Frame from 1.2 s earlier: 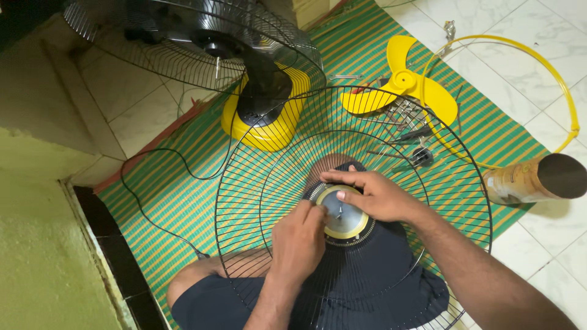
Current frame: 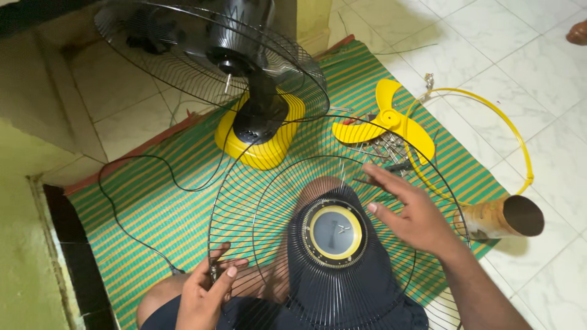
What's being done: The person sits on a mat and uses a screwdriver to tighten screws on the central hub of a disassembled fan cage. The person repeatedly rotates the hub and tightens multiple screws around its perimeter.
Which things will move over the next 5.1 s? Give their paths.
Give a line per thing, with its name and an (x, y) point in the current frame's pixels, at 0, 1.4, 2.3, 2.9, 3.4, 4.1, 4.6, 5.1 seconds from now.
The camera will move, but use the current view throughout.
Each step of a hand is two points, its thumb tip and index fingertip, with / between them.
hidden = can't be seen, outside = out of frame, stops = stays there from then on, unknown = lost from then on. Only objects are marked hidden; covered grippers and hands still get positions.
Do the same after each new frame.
black wire front fan grille: (336, 235) (309, 233) (260, 258) (262, 254) (273, 240) (270, 247) (274, 255) (276, 267)
round yellow-rimmed hub cap: (334, 233) (308, 231) (260, 258) (247, 263) (270, 240) (269, 246) (270, 256) (273, 267)
small green-handled screwdriver with yellow shaft: (214, 271) (257, 284) hidden hidden hidden hidden outside (232, 304)
left hand: (231, 268)/(226, 248) (223, 234)/(251, 225) (231, 233)/(269, 213) (224, 271)/(233, 218) (228, 231)/(261, 202) (235, 235)/(263, 213) outside/(70, 327) (172, 313)/(199, 295)
right hand: (370, 209)/(368, 170) (314, 278)/(321, 192) (268, 299)/(245, 222) (238, 290)/(225, 244) (260, 247)/(255, 211) (267, 239)/(264, 198) (281, 224)/(271, 205) (278, 249)/(269, 214)

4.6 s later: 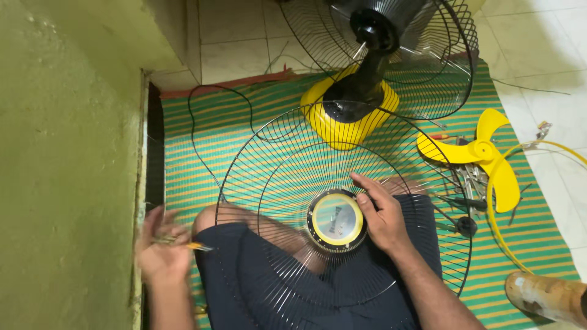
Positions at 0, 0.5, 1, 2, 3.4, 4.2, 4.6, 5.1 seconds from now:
black wire front fan grille: (340, 220) (343, 230) (342, 222) (337, 210) (339, 213) (339, 214) (340, 210) (346, 209)
round yellow-rimmed hub cap: (337, 219) (340, 229) (337, 222) (335, 209) (333, 215) (336, 213) (330, 213) (309, 196)
small green-handled screwdriver with yellow shaft: (183, 244) (306, 240) (369, 205) (366, 182) (333, 204) (344, 209) (342, 208) (388, 188)
left hand: (138, 213)/(156, 199) (258, 222)/(279, 219) (326, 247)/(311, 217) (318, 190)/(336, 187) (309, 192)/(339, 190) (301, 187)/(333, 186) (311, 188)/(337, 189) (277, 181)/(310, 170)
right hand: (361, 195)/(356, 175) (352, 215)/(355, 181) (402, 184)/(380, 188) (372, 166)/(357, 169) (336, 203)/(333, 201) (332, 203)/(331, 206) (339, 198)/(339, 202) (393, 179)/(380, 181)

